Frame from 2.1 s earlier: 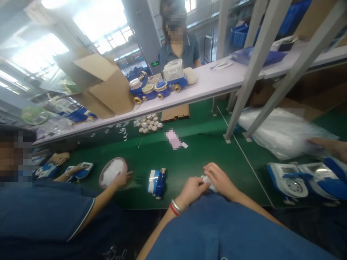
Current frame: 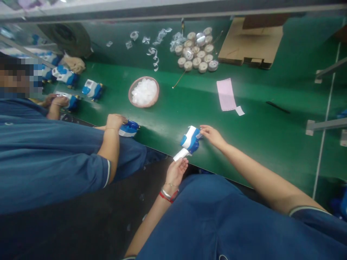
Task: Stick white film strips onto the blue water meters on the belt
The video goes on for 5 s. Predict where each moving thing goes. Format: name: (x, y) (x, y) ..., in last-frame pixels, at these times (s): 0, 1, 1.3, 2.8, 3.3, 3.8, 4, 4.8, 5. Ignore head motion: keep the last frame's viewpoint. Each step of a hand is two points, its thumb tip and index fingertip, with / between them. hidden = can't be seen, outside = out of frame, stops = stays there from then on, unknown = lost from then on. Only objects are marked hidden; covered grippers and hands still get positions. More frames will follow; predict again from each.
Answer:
roll of white film strips: (181, 155) (176, 150) (176, 150) (190, 140) (227, 152) (224, 163) (219, 164) (226, 164) (226, 163)
blue and white water meter: (191, 140) (191, 140) (191, 140) (199, 141) (234, 154) (251, 158) (258, 160) (269, 165) (268, 165)
left hand: (182, 160)/(183, 158) (177, 154)/(178, 154) (176, 155)/(178, 154) (203, 148)/(197, 141) (233, 168)/(227, 154) (224, 169)/(223, 166) (220, 171)/(219, 168) (225, 170)/(224, 167) (226, 169)/(225, 166)
right hand: (201, 133)/(200, 135) (196, 130)/(195, 132) (195, 130)/(195, 132) (208, 151)/(210, 144) (247, 161)/(249, 153) unknown

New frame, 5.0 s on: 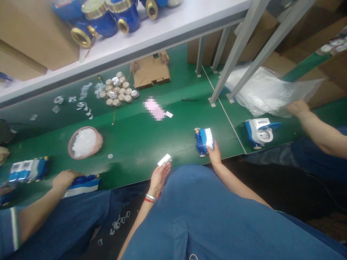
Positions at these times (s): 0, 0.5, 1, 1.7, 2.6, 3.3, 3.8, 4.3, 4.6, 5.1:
roll of white film strips: (165, 160) (166, 160) (167, 159) (167, 161) (167, 161) (115, 173) (128, 163) (147, 158) (146, 162) (158, 170)
blue and white water meter: (204, 141) (204, 141) (204, 141) (205, 141) (204, 141) (196, 141) stops
blue and white water meter: (82, 186) (82, 186) (82, 186) (82, 186) (82, 186) (82, 186) (142, 159) (162, 154) stops
left hand: (165, 165)/(166, 163) (167, 164)/(168, 162) (168, 165)/(169, 162) (168, 165)/(168, 164) (168, 165)/(169, 163) (127, 169)/(125, 168) (135, 162)/(135, 161) (155, 159)/(151, 156) (147, 167)/(152, 165) (161, 177)/(166, 173)
right hand: (209, 147)/(215, 140) (209, 147)/(215, 141) (209, 147)/(215, 140) (209, 147)/(214, 140) (208, 148)/(214, 139) (190, 151)/(200, 140) (193, 149)/(200, 139) (195, 148)/(202, 137) (183, 154)/(181, 145) (162, 173)/(159, 169)

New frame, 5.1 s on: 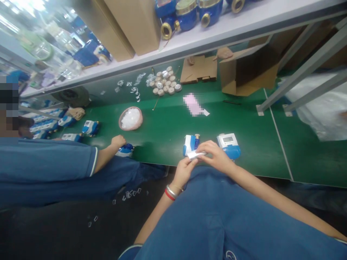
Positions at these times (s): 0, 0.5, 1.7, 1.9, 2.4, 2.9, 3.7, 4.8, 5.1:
roll of white film strips: (195, 154) (194, 155) (170, 155) (168, 154) (170, 153) (171, 152) (174, 143) (198, 135) (205, 133)
blue and white water meter: (229, 146) (229, 146) (229, 146) (229, 146) (229, 146) (229, 146) (227, 145) (243, 142) (242, 141)
blue and white water meter: (191, 144) (191, 144) (191, 144) (191, 144) (191, 144) (191, 144) (192, 147) (216, 142) (223, 140)
left hand: (197, 161)/(201, 160) (197, 161)/(201, 160) (172, 160)/(174, 158) (171, 160)/(172, 157) (172, 158)/(173, 156) (174, 157)/(175, 155) (184, 145)/(182, 145) unknown
right hand: (200, 157)/(197, 154) (198, 156)/(197, 155) (191, 137)/(190, 138) (190, 137)/(189, 138) (190, 137)/(190, 138) (190, 137)/(190, 138) (229, 142)/(238, 134) (248, 142)/(251, 138) (251, 141)/(258, 137)

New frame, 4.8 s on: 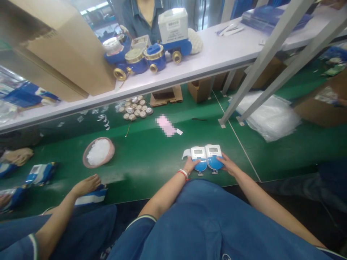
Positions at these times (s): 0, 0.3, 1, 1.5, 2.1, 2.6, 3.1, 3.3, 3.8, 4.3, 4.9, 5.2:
roll of white film strips: (173, 161) (180, 158) (169, 186) (172, 188) (168, 182) (167, 181) (159, 181) (135, 184) (127, 177) (158, 170) (165, 182) (166, 184)
blue and white water meter: (91, 195) (91, 195) (91, 195) (91, 195) (91, 195) (91, 195) (91, 195) (91, 195) (127, 178) (165, 175) (170, 172) (170, 172)
right hand: (218, 158)/(220, 152) (220, 157)/(225, 151) (204, 164)/(199, 157) (191, 159)/(194, 149) (190, 158)/(192, 149) (191, 158)/(192, 149) (190, 159)/(192, 152) (189, 158)/(192, 155) (173, 179)/(170, 175) (174, 179)/(169, 177) (174, 181)/(173, 177) (175, 182)/(175, 179)

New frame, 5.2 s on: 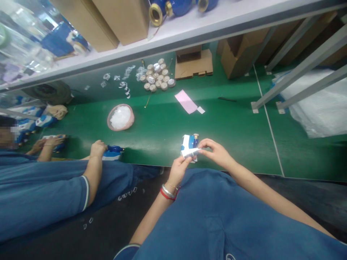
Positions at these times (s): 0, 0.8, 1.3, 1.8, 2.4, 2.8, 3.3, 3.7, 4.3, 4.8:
roll of white film strips: (190, 152) (184, 157) (170, 160) (167, 161) (168, 161) (169, 160) (170, 160) (172, 161) (181, 161) (182, 164)
blue and white water meter: (189, 144) (189, 144) (189, 144) (189, 144) (189, 144) (189, 144) (187, 147) (191, 145) (201, 147) (201, 146)
left hand: (191, 159)/(195, 157) (183, 160)/(187, 158) (169, 164)/(173, 163) (166, 165)/(170, 163) (167, 164)/(170, 163) (167, 164)/(171, 163) (168, 164)/(172, 163) (170, 164)/(174, 163) (179, 164)/(182, 163) (181, 167)/(184, 167)
right hand: (201, 152)/(200, 150) (191, 156)/(188, 156) (191, 137)/(191, 139) (189, 137)/(189, 139) (189, 138)/(189, 138) (189, 138)/(189, 139) (190, 143)/(189, 134) (188, 151)/(188, 149) (204, 150)/(208, 142) (203, 160)/(202, 148)

